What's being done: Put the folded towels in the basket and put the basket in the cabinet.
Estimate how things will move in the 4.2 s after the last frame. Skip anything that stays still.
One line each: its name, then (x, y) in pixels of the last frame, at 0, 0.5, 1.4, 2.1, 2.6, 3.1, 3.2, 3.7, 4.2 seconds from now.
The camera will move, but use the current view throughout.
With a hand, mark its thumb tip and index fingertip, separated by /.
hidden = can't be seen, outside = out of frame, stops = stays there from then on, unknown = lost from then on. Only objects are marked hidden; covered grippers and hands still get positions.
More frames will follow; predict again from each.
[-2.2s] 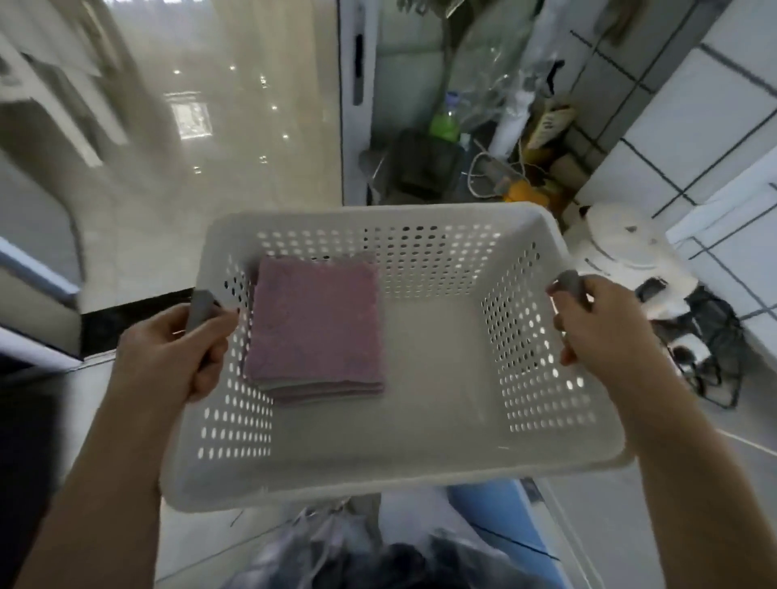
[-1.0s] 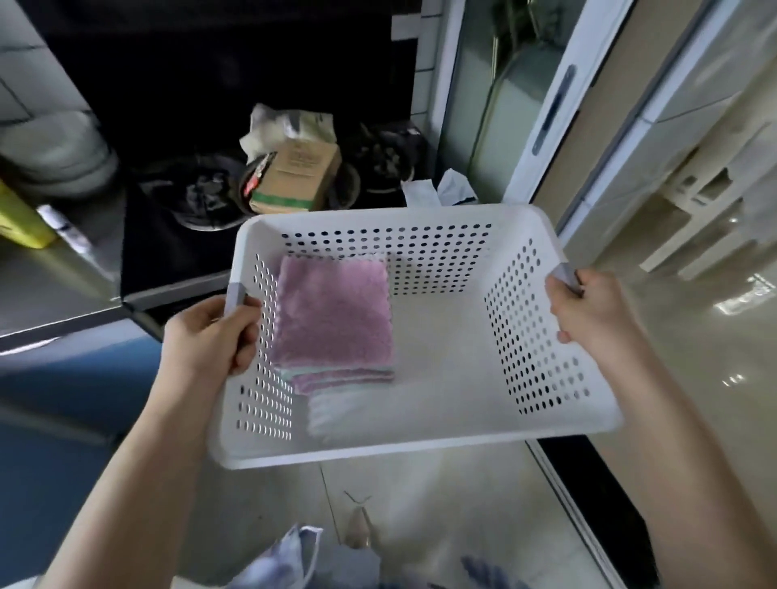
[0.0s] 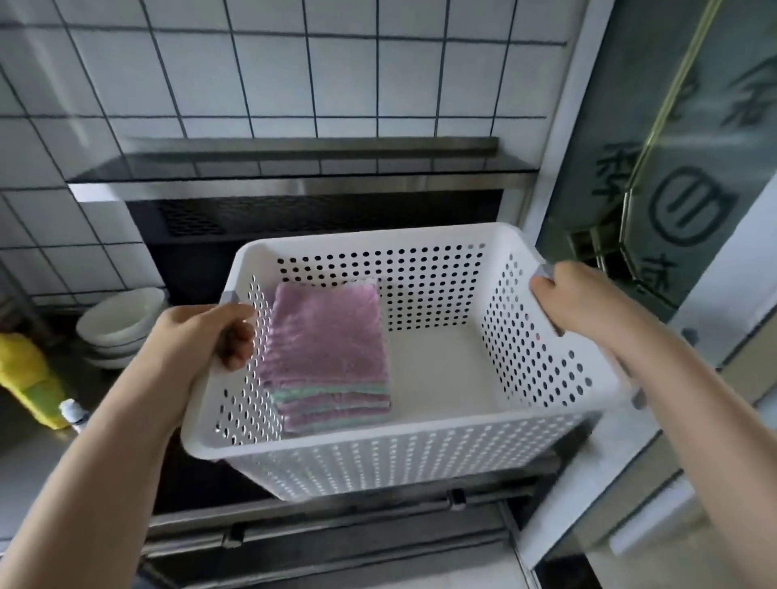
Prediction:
white perforated plastic basket: (401, 362) (427, 196) (509, 114) (515, 100) (507, 91) (429, 59) (418, 48) (384, 63) outside
left hand: (254, 309)/(252, 323) (227, 34)/(233, 63) outside outside outside outside outside outside unknown
right hand: (543, 278)/(553, 308) (606, 50)/(620, 47) outside outside outside outside outside outside outside

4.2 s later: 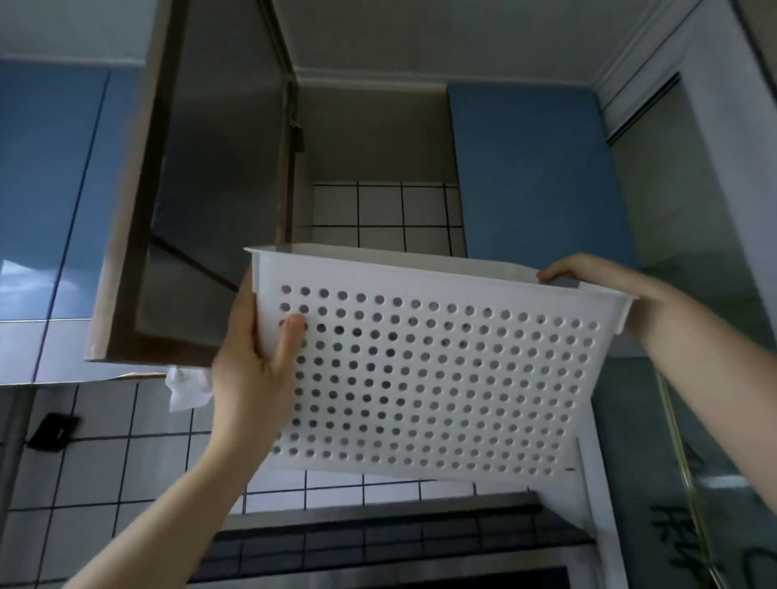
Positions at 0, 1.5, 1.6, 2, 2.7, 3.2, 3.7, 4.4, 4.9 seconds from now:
white perforated plastic basket: (425, 364) (420, 331) (430, 337) (425, 331) (401, 281) (382, 280) (364, 298) (359, 306) (358, 306)
left hand: (297, 314)/(273, 288) (495, 434)/(428, 329) (469, 424)/(413, 322) (473, 381)/(397, 302) (343, 271)/(313, 225) (385, 322)/(378, 283) (359, 331)/(353, 294) (347, 340)/(344, 317) (360, 346)/(347, 318)

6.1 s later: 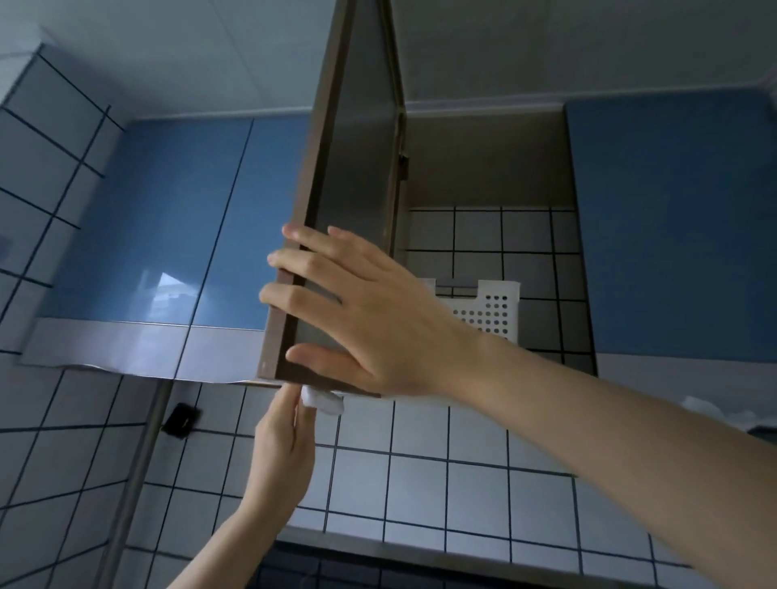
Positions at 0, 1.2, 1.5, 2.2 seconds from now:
blue cabinet door: (340, 194) (483, 250) (477, 257) (473, 253)
left hand: (307, 385)/(328, 400) (496, 421)/(503, 411) (494, 421)/(503, 406) (485, 413)/(501, 408)
right hand: (285, 336)/(274, 285) (582, 388)/(596, 349) (573, 389)/(586, 354) (573, 390)/(578, 355)

